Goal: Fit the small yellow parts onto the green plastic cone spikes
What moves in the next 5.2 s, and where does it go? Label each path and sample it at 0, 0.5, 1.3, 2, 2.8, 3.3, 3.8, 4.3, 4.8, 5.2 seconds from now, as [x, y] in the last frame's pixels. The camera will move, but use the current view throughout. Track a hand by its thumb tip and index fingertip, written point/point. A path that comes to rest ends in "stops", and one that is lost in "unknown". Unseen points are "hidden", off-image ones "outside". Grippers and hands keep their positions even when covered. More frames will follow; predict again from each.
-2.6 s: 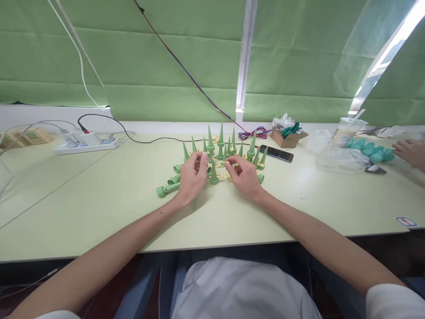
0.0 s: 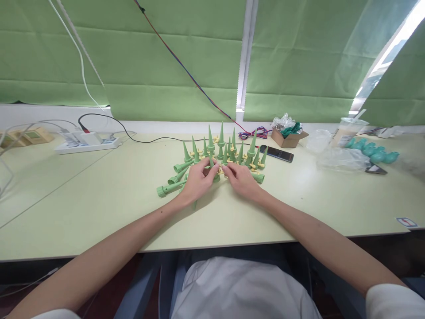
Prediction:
right hand: [223, 166]/[229, 178] [223, 164]/[235, 179] [222, 170]/[224, 174] [221, 167]/[226, 177] [222, 167]/[229, 182] [221, 172]/[221, 173] [223, 167]/[228, 179] [220, 171]/[222, 173] [222, 169]/[229, 178] [222, 168]/[228, 179]

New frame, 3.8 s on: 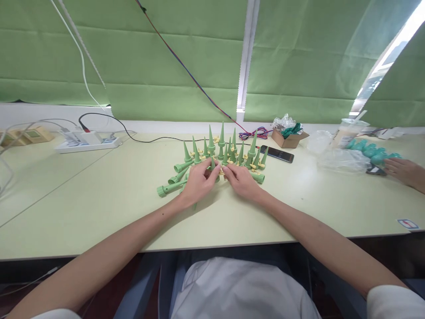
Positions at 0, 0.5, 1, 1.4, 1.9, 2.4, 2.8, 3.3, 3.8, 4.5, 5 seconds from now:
green plastic cone spike: [213, 166] [211, 165] [212, 166] [211, 165] [212, 166] [211, 166] [212, 166] [212, 165] [195, 151] [192, 135] [194, 140]
small yellow valve: [221, 168] [219, 169] [221, 169] [221, 168] [220, 170] [220, 171] [221, 171] [222, 171] [202, 158] [199, 140] hidden
left hand: [221, 167]/[218, 172] [218, 164]/[216, 167] [220, 166]/[218, 170] [220, 165]/[218, 169] [218, 164]/[217, 167] [219, 165]/[217, 170] [220, 166]/[217, 171] [221, 166]/[217, 171] [206, 147]/[203, 153] [200, 131]/[193, 139] [202, 140]/[195, 147]
right hand: [224, 167]/[229, 179] [220, 171]/[223, 174] [223, 169]/[230, 178] [223, 168]/[229, 179] [222, 173]/[224, 176] [222, 174]/[228, 180] [221, 173]/[230, 181] [222, 171]/[229, 182] [219, 170]/[227, 185] [216, 174]/[226, 188] [215, 176]/[225, 189]

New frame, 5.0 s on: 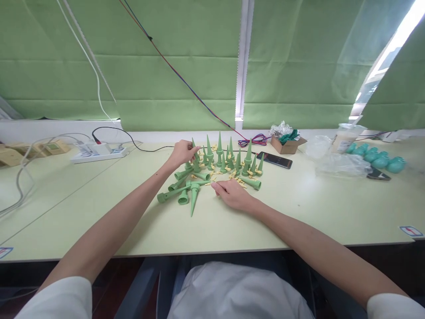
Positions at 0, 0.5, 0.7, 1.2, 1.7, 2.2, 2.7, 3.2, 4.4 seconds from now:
green plastic cone spike: [183, 174] [183, 174] [183, 174] [185, 172] [188, 169] [191, 166] [214, 167] [210, 170] [209, 175]
left hand: [201, 149]/[195, 155] [188, 156]/[184, 160] [188, 173]/[183, 174] [186, 174]/[183, 171] [186, 173]/[184, 171] [192, 171]/[190, 172] [219, 170]/[213, 171] [218, 172]/[211, 172] [219, 169]/[216, 177]
right hand: [212, 184]/[223, 196] [213, 183]/[222, 195] [216, 181]/[219, 189] [220, 185]/[215, 173] [218, 185]/[211, 176] [219, 186]/[213, 182] [221, 187]/[218, 186] [221, 177]/[217, 180] [224, 172]/[222, 174]

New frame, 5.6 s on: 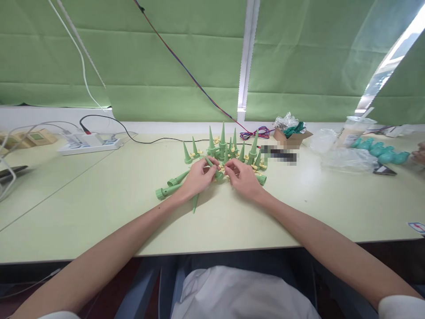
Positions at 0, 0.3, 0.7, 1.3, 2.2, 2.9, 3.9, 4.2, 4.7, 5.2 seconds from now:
green plastic cone spike: [215, 169] [215, 169] [215, 169] [215, 169] [215, 169] [219, 163] [217, 165] [216, 164] [221, 165] [224, 162]
left hand: [217, 167]/[218, 166] [217, 165]/[218, 166] [218, 166]/[218, 167] [219, 168]/[220, 171] [218, 169]/[219, 172] [217, 161]/[216, 164] [212, 155]/[219, 178] [215, 156]/[220, 175] [221, 162]/[222, 171] [225, 169]/[227, 162]
right hand: [226, 168]/[226, 171] [226, 168]/[226, 171] [226, 168]/[227, 172] [226, 167]/[234, 177] [224, 171]/[225, 177] [229, 161]/[232, 172] [227, 167]/[225, 167] [226, 166]/[226, 169] [228, 163]/[231, 173] [229, 160]/[236, 174]

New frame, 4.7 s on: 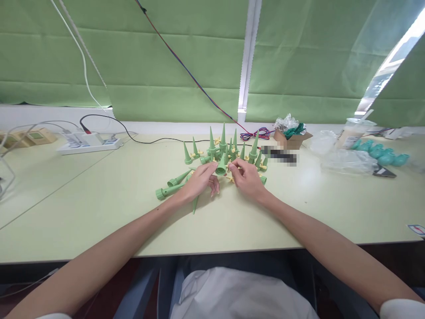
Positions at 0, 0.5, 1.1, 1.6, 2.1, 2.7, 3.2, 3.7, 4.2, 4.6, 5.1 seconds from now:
left hand: [222, 163]/[223, 172] [226, 169]/[227, 162] [220, 159]/[220, 177] [226, 170]/[220, 179] [226, 171]/[217, 176] [221, 159]/[218, 177] [225, 169]/[219, 176] [223, 164]/[220, 167] [224, 165]/[221, 179] [228, 173]/[220, 179] [225, 172]/[222, 168]

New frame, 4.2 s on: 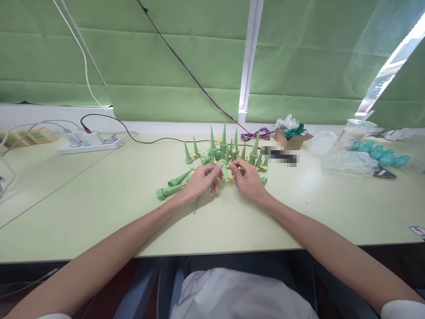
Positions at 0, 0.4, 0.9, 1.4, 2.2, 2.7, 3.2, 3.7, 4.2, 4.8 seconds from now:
left hand: [224, 165]/[222, 179] [229, 173]/[221, 179] [226, 172]/[223, 168] [220, 158]/[220, 175] [227, 171]/[228, 169] [227, 169]/[227, 163] [223, 161]/[224, 180] [227, 167]/[229, 180] [231, 177]/[223, 177] [228, 170]/[223, 176]

